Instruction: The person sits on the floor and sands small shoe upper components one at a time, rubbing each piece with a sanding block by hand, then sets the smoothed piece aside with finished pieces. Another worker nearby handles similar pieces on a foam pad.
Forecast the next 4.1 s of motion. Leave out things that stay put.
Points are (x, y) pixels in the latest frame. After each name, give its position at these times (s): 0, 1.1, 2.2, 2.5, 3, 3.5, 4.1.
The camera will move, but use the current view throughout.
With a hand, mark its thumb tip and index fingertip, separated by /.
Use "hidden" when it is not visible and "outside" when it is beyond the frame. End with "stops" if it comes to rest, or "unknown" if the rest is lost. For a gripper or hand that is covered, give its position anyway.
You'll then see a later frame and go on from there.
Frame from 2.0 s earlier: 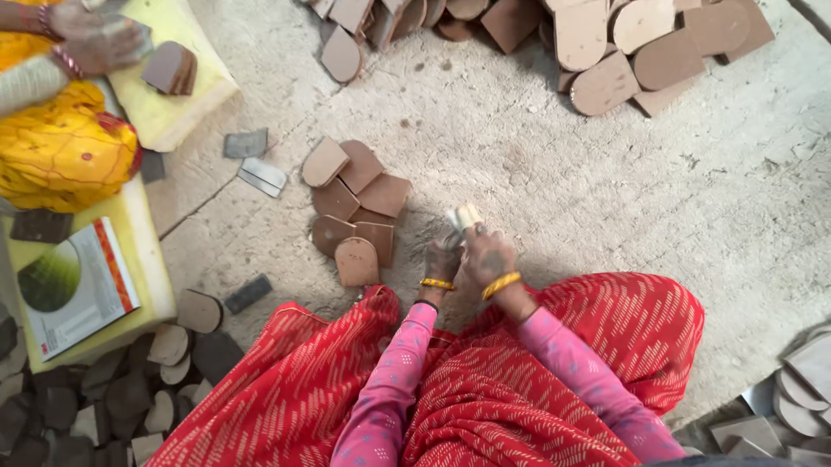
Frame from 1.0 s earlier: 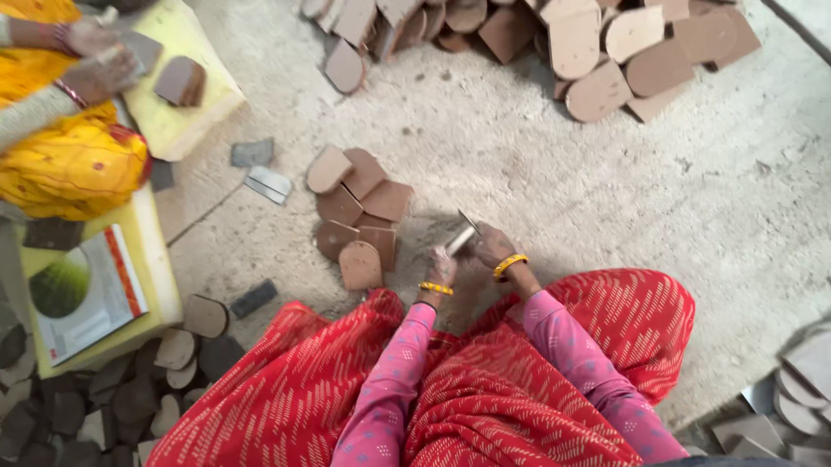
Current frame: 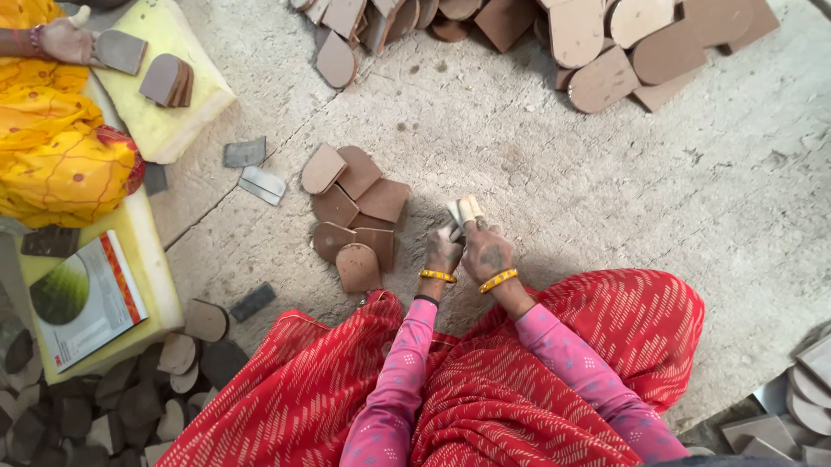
folded grey sandpaper: (457, 211) (454, 227) (460, 225) (468, 220) (446, 229) (450, 232) (462, 235)
left hand: (463, 235)/(463, 223) (466, 235)/(466, 233) (454, 244)/(455, 239) (454, 250)/(442, 228) (465, 229)/(466, 231) (468, 242)/(470, 238) (467, 241)/(466, 244)
right hand: (476, 239)/(474, 225) (470, 251)/(465, 232) (476, 251)/(472, 234) (473, 234)/(472, 228) (464, 260)/(460, 236) (470, 258)/(465, 238) (480, 259)/(480, 249)

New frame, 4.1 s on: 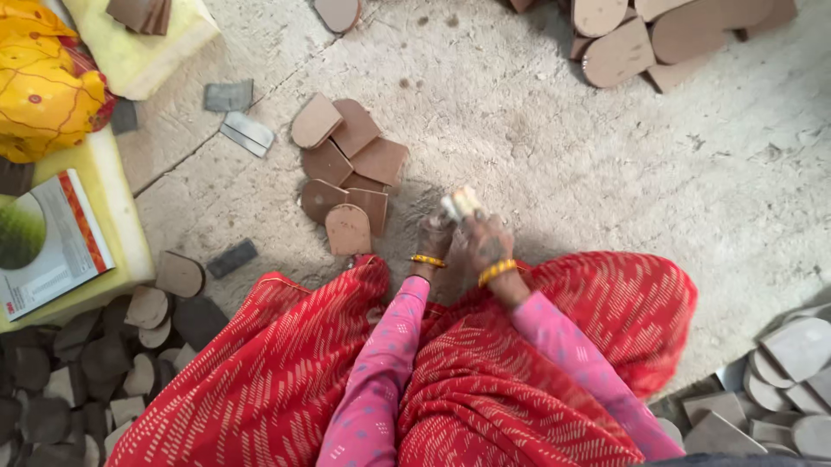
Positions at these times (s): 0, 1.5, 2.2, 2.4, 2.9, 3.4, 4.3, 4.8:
dusty arch-shaped shoe piece: hidden (450, 202) (459, 197) (525, 174) outside hidden hidden hidden
folded grey sandpaper: (453, 206) (454, 187) (488, 169) (581, 149) outside (506, 164) (487, 158) (470, 154)
brown arch-shaped shoe piece: (348, 230) (348, 230) (348, 230) (348, 230) (354, 206) (420, 168) (448, 193) (448, 193)
left hand: (457, 213)/(456, 216) (450, 206)/(453, 202) (444, 207)/(443, 199) (407, 179)/(402, 169) (371, 219)/(362, 211) (430, 156)/(431, 145) (498, 167)/(481, 158) (473, 152)/(480, 153)
right hand: (470, 231)/(470, 221) (466, 211)/(465, 192) (467, 192)/(469, 185) (562, 171)/(561, 168) outside (507, 157)/(500, 151) (487, 169)/(490, 168) (472, 177)/(474, 139)

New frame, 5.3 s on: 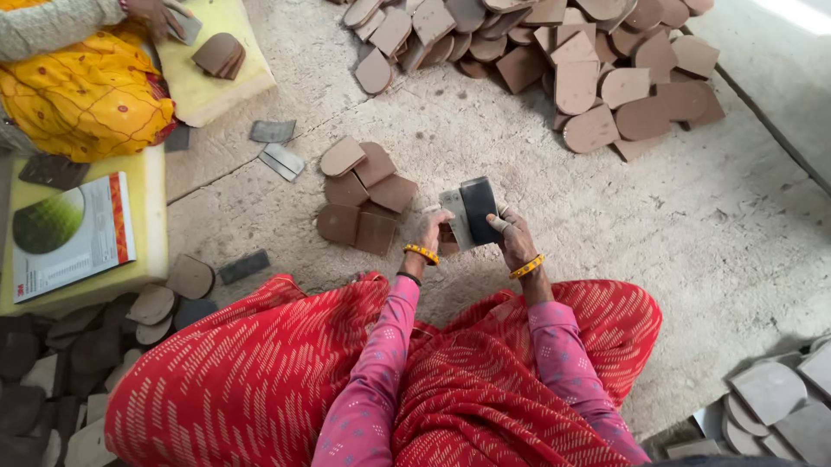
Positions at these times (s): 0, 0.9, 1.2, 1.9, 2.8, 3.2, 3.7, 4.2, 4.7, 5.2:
left hand: (454, 207)/(461, 208) (459, 216)/(458, 201) (464, 209)/(455, 198) (465, 215)/(462, 213) (449, 199)/(461, 196) (448, 205)/(449, 197) (459, 212)/(454, 201) (445, 204)/(454, 189) (446, 198)/(466, 196) (450, 225)/(462, 203)
right hand: (491, 217)/(480, 206) (480, 215)/(490, 190) (478, 215)/(476, 195) (479, 220)/(469, 212) (490, 201)/(470, 198) (493, 211)/(478, 209) (474, 216)/(468, 199) (474, 215)/(479, 191) (461, 232)/(488, 189) (462, 231)/(484, 191)

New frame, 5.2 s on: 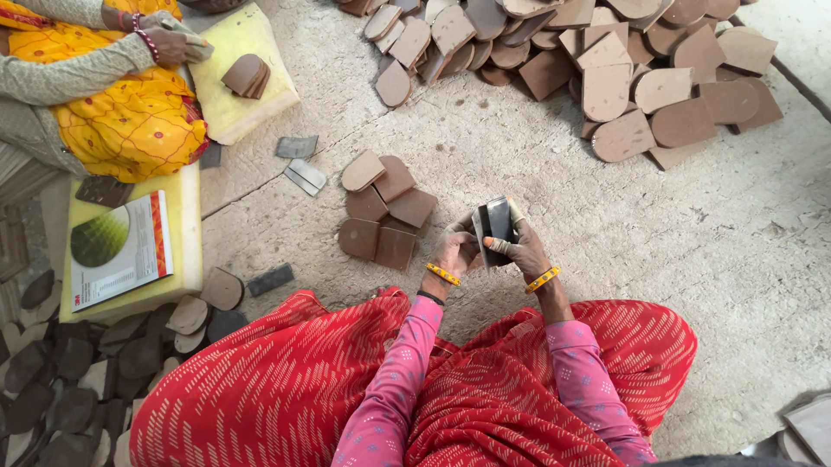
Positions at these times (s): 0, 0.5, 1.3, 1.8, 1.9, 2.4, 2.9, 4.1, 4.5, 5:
folded grey sandpaper: (493, 232) (499, 231) (509, 240) (502, 253) (495, 261) (497, 269) (509, 246) (512, 224) (496, 234) (492, 203)
brown arch-shaped shoe piece: hidden hidden (474, 244) (474, 244) (474, 244) (474, 244) (469, 248) (467, 234) stops
left hand: (473, 235)/(485, 212) (497, 237)/(493, 211) (460, 217)/(493, 221) (502, 250)/(497, 243) (491, 258)/(492, 245) (481, 269)/(485, 266) (467, 249)/(460, 240) (481, 243)/(475, 234) (487, 238)/(482, 232) (487, 231)/(480, 225)
right hand: (486, 243)/(509, 200) (495, 236)/(526, 198) (505, 234)/(513, 211) (526, 216)/(527, 203) (507, 233)/(514, 205) (510, 258)/(509, 248) (514, 248)/(510, 248) (510, 244)/(511, 229) (494, 254)/(501, 247) (493, 225)/(493, 214)

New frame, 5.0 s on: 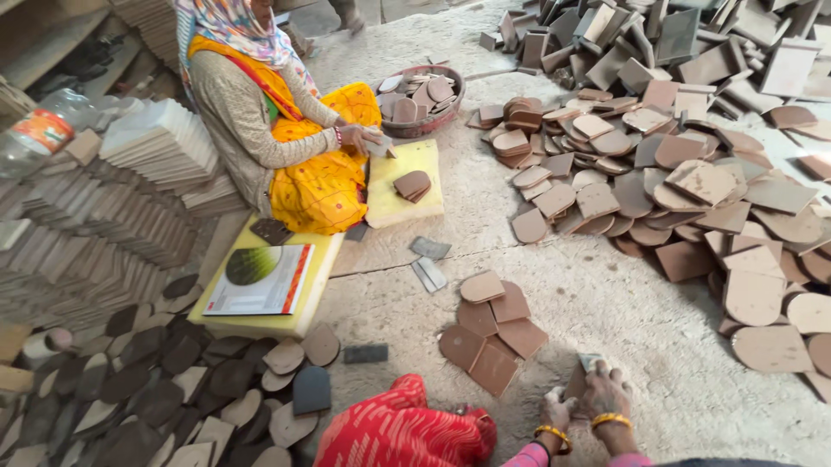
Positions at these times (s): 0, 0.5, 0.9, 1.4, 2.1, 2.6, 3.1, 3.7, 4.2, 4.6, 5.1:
folded grey sandpaper: (591, 365) (595, 383) (595, 402) (596, 411) (597, 406) (600, 416) (597, 415) (580, 385) (583, 401) (576, 417) (582, 421)
brown arch-shaped shoe piece: (580, 380) (582, 382) (584, 387) (583, 383) (593, 384) (596, 382) (595, 381) (586, 380) (596, 378) stops
left hand: (581, 392)/(574, 382) (579, 394)/(571, 383) (585, 393)/(577, 384) (585, 402)/(577, 397) (575, 415)/(569, 407) (574, 414)/(574, 410) (576, 412)/(572, 405) (577, 411)/(572, 398) (581, 419)/(579, 407) stops
right hand: (587, 388)/(589, 376) (597, 406)/(596, 396) (594, 413)/(593, 403) (598, 436)/(595, 423) (602, 440)/(601, 426) (606, 444)/(605, 426) (598, 447)/(598, 442) (584, 411)/(586, 382) (601, 420)/(591, 397) (581, 445)/(578, 418) (590, 450)/(586, 426)

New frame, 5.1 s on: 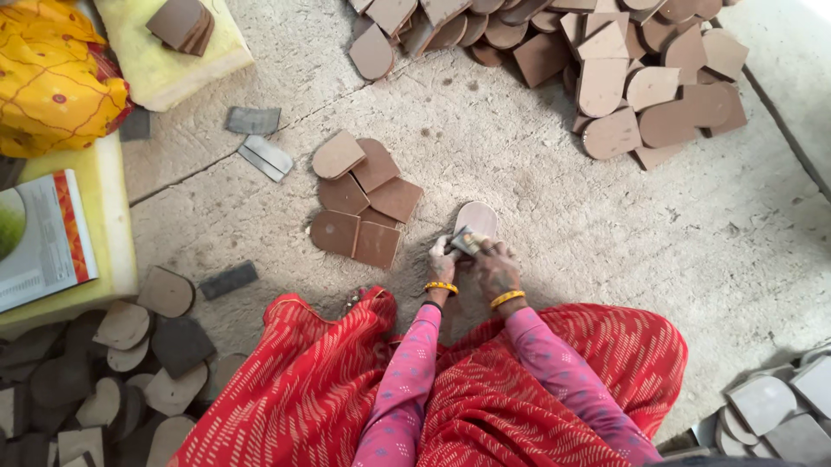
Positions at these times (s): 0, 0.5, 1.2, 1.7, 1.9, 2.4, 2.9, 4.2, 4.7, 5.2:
folded grey sandpaper: (466, 241) (467, 240) (467, 212) (467, 206) (462, 223) (467, 232) (468, 238) (471, 207) (463, 209) (475, 201)
right hand: (476, 263)/(470, 245) (483, 261)/(472, 242) (478, 223)/(469, 207) (481, 224)/(475, 217) (474, 247)/(470, 238) (478, 258)/(475, 244) (480, 259)/(475, 241) (481, 233)/(476, 226) (476, 235)/(471, 220) (486, 224)/(478, 204)

